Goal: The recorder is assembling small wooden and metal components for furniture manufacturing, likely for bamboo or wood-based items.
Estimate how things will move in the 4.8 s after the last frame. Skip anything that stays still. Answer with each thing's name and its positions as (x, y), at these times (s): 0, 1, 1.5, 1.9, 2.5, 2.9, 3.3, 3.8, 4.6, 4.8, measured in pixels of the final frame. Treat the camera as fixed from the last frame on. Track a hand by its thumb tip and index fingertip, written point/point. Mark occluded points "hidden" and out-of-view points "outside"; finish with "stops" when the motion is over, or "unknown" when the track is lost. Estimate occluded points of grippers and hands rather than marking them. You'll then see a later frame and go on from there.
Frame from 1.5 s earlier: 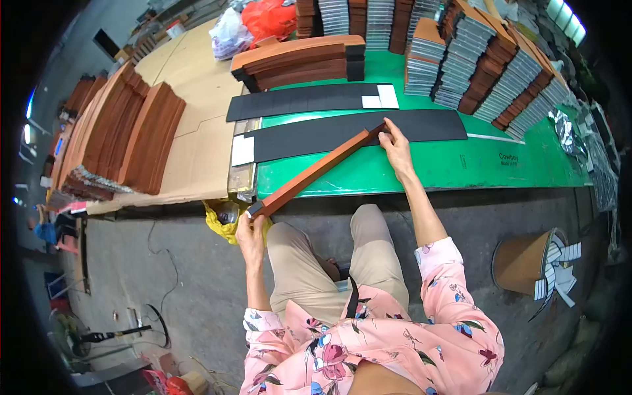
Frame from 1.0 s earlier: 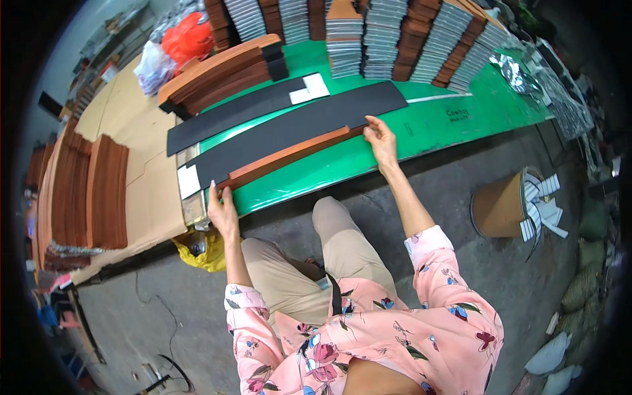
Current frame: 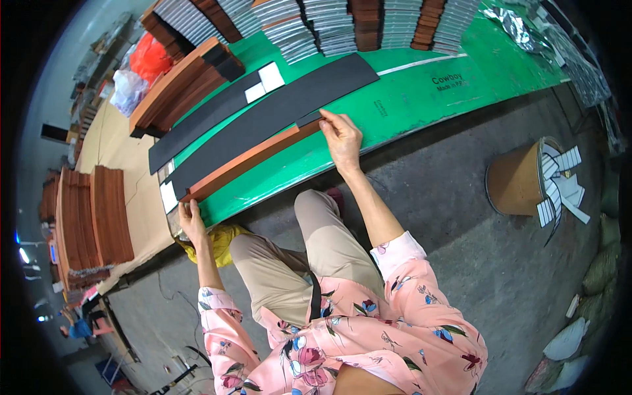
notched wooden panel with black pads: (251, 157) (250, 162) (259, 151) (258, 149) (241, 183) (204, 262) (137, 330) (111, 338) (107, 324) (103, 316)
left hand: (192, 201)/(186, 195) (192, 195)/(188, 188) (196, 189)/(195, 180) (198, 189)/(191, 179) (206, 242)/(200, 228) (229, 318)/(221, 301) (196, 334)/(187, 320) (162, 339)/(154, 332) (161, 333)/(153, 328) (159, 329)/(151, 323)
right hand: (322, 123)/(323, 113) (338, 121)/(340, 108) (355, 109)/(358, 95) (347, 104)/(348, 90) (319, 107)/(322, 90) (192, 185)/(180, 165) (252, 233)/(245, 229) (318, 232)/(314, 229) stops

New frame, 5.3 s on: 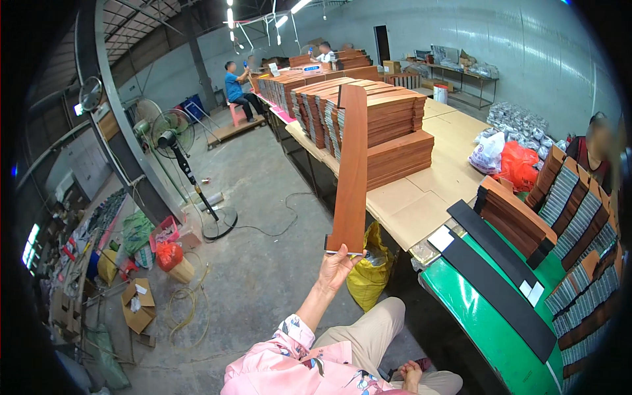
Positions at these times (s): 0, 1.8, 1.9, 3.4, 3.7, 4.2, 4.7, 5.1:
notched wooden panel with black pads: (353, 169) (423, 199) (425, 199) (434, 212) (434, 212) (434, 212) (427, 214) (426, 222)
left hand: (344, 246)/(344, 232) (379, 270)/(386, 255) (379, 271)/(386, 256) (382, 284)/(394, 270) unknown

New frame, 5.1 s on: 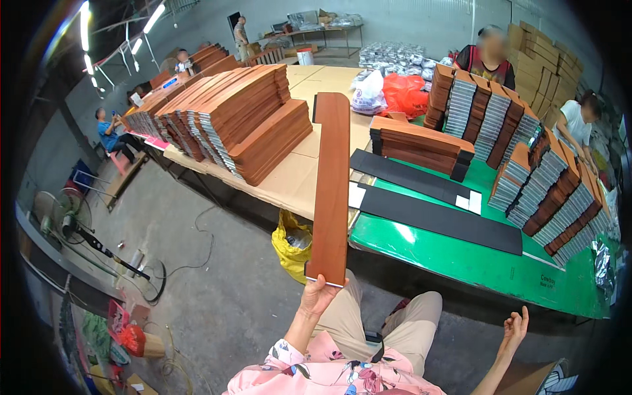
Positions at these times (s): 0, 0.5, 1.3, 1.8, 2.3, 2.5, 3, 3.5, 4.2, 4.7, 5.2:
notched wooden panel with black pads: (332, 188) (341, 184) (327, 181) (332, 181) (339, 186) (335, 186) (329, 188) (319, 175) (321, 176) (327, 177) (327, 172)
left hand: (321, 275)/(326, 258) (327, 270)/(334, 254) (319, 269)/(324, 252) (324, 268)/(329, 251) (326, 275)/(330, 257) (327, 274)/(331, 257) (321, 276)/(327, 260) (316, 255)/(326, 243) (320, 249)/(325, 233) (324, 262)/(326, 244) (321, 262)/(324, 247)
right hand: (520, 316)/(526, 306) (520, 320)/(526, 310) (506, 316)/(511, 308) (492, 313)/(495, 306) (471, 292)/(477, 275) stops

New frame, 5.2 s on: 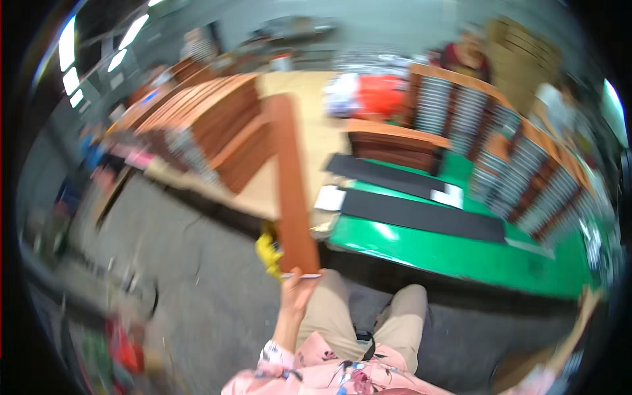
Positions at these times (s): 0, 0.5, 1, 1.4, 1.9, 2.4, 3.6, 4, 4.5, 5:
notched wooden panel with black pads: (291, 185) (283, 135) (299, 89) (323, 87) (330, 86) (333, 87) (308, 105) (330, 128) (402, 230) (402, 229)
left hand: (296, 271)/(298, 256) (267, 211)/(264, 198) (280, 117)/(276, 117) (291, 107)/(291, 109) (295, 103)/(296, 106) (296, 103)/(296, 105) (285, 121)/(285, 123) (278, 157)/(279, 149) (344, 225)/(340, 211) (333, 313)/(336, 304)
right hand: (589, 286)/(598, 283) (554, 269)/(564, 255) (488, 313)/(488, 303) (470, 331)/(472, 322) (467, 339)/(469, 331) (459, 343)/(462, 334) (452, 345)/(454, 336) (447, 341)/(448, 333) (433, 348)/(434, 338) (402, 332)/(405, 322)

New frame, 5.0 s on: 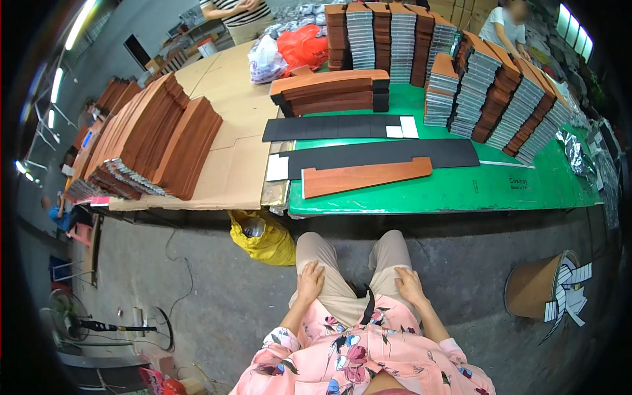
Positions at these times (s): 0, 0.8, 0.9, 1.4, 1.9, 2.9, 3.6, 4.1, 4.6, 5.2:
left hand: (323, 278)/(323, 269) (325, 275)/(324, 267) (324, 275)/(324, 267) (319, 277)/(319, 270) (319, 278)/(319, 273) (327, 280)/(328, 276) (327, 283)/(328, 279) (321, 285)/(319, 280) (327, 262)/(325, 258) (336, 245)/(339, 240)
right hand: (397, 282)/(397, 270) (365, 286)/(362, 276) (363, 287)/(360, 278) (358, 296)/(357, 292) (356, 296)/(356, 292) (360, 302)/(359, 300) (357, 321)/(356, 321) (365, 300)/(365, 302) (370, 283)/(370, 283) (401, 244)/(399, 241)

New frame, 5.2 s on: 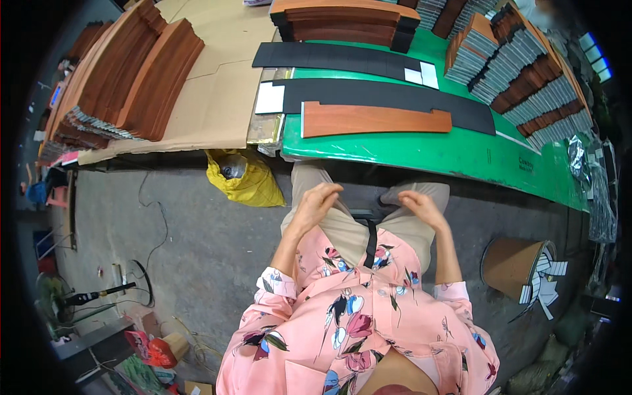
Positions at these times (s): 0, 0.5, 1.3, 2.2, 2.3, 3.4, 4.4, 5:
notched wooden panel with black pads: (377, 119) (377, 119) (382, 122) (361, 56) (357, 41) (344, 0) stops
notched wooden panel: (144, 69) (144, 69) (144, 69) (144, 69) (144, 69) (144, 69) (152, 62) (160, 65)
left hand: (336, 196)/(339, 189) (304, 167)/(306, 157) (313, 131)/(295, 104) (268, 77)/(264, 61) (262, 55)/(259, 42) (258, 35)/(253, 29) (142, 101)/(131, 88) (157, 96)/(142, 92)
right hand: (404, 200)/(401, 196) (433, 188)/(430, 184) (447, 128)/(454, 119) (459, 101)/(459, 93) (456, 84)/(456, 75) (429, 43)/(433, 31) (414, 119)/(416, 98) (337, 117)/(332, 98)

